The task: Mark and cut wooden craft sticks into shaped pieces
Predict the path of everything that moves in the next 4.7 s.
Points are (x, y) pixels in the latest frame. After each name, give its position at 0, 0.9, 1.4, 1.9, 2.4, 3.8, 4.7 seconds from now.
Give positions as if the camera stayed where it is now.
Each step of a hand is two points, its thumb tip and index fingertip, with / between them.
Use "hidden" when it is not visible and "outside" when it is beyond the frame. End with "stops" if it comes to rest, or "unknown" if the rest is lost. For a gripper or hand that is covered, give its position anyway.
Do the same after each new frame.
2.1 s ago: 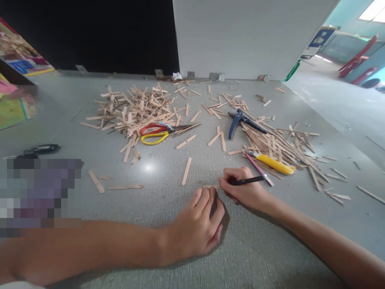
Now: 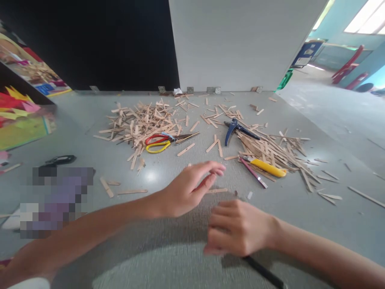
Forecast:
black pen: (256, 266) (257, 215) (259, 180) (224, 157) stops
wooden craft stick: (215, 190) (215, 190) (215, 190) (214, 192) (212, 202) (220, 202) (221, 196)
yellow utility knife: (265, 166) (265, 166) (265, 166) (257, 164) (263, 151) (262, 161) (255, 190)
left hand: (217, 178)/(228, 175) (218, 159)/(232, 160) (214, 161)/(222, 161) (206, 189)/(209, 184) (207, 185)/(212, 193) (220, 222)/(226, 202) (218, 226)/(224, 202)
right hand: (200, 249)/(219, 242) (217, 219)/(220, 218) (221, 182)/(222, 185) (257, 158)/(255, 162) (267, 157)/(264, 159) (239, 156)/(230, 166) (227, 186)/(222, 189)

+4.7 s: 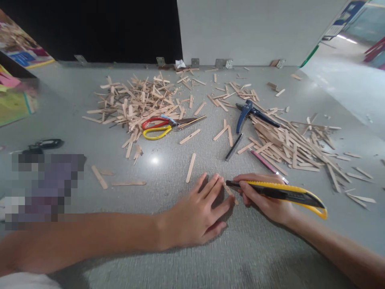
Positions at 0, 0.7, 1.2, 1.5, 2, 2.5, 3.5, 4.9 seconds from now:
yellow utility knife: (280, 193) (280, 194) (279, 194) (279, 195) (279, 213) (282, 216) (279, 206) (282, 216)
right hand: (238, 183)/(232, 184) (238, 182)/(232, 186) (238, 181)/(232, 185) (238, 181)/(232, 186) (236, 187)/(228, 189) (239, 191)/(231, 193) (236, 185)/(228, 187) (239, 191)/(231, 193)

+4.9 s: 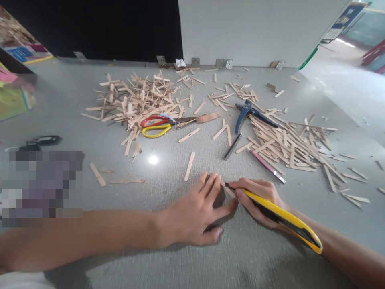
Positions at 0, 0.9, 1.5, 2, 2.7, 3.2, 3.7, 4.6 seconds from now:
yellow utility knife: (278, 214) (282, 214) (290, 170) (296, 157) (290, 156) stops
slim pink craft knife: (267, 165) (267, 165) (267, 165) (267, 165) (265, 170) (274, 188) (262, 191) (259, 194)
right hand: (237, 190)/(228, 192) (238, 190)/(232, 193) (256, 159)/(245, 168) (292, 138)/(285, 141) (262, 159)/(253, 163) (240, 177)/(237, 186) (229, 180)/(233, 190) (229, 182)/(232, 192)

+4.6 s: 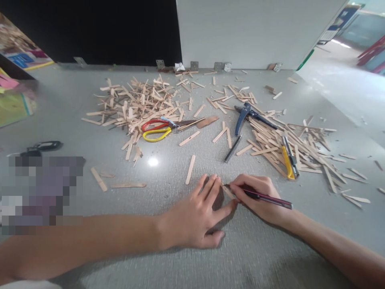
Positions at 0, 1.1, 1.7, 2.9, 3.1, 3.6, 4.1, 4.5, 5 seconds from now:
right hand: (231, 184)/(234, 195) (231, 187)/(234, 197) (232, 188)/(234, 198) (224, 182)/(233, 194) (227, 184)/(236, 197) (229, 186)/(242, 199) (232, 184)/(239, 197) (230, 185)/(233, 196) (229, 184)/(232, 195)

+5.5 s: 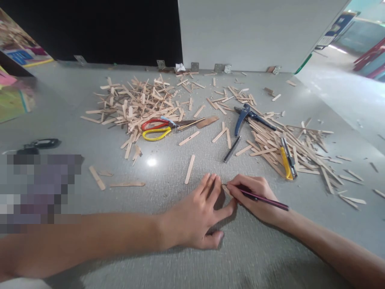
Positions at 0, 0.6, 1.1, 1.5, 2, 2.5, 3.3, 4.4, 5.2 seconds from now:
slim pink craft knife: (259, 198) (257, 207) (260, 209) (261, 208) (264, 207) (264, 203) (258, 198) (263, 207) (258, 199)
right hand: (227, 185)/(229, 195) (227, 185)/(239, 203) (229, 188)/(238, 203) (230, 189)/(239, 204) (231, 188)/(242, 204) (231, 185)/(235, 198) (228, 183)/(233, 195) (231, 190)/(238, 203) (227, 183)/(234, 196)

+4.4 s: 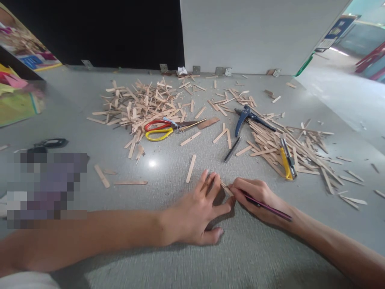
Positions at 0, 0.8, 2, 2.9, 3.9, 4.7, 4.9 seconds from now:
slim pink craft knife: (262, 206) (257, 198) (257, 200) (258, 207) (263, 205) (257, 196) (257, 195)
right hand: (231, 189)/(237, 202) (227, 182)/(234, 195) (227, 182)/(237, 196) (228, 187)/(239, 202) (231, 186)/(241, 201) (227, 183)/(230, 192) (226, 182)/(228, 191)

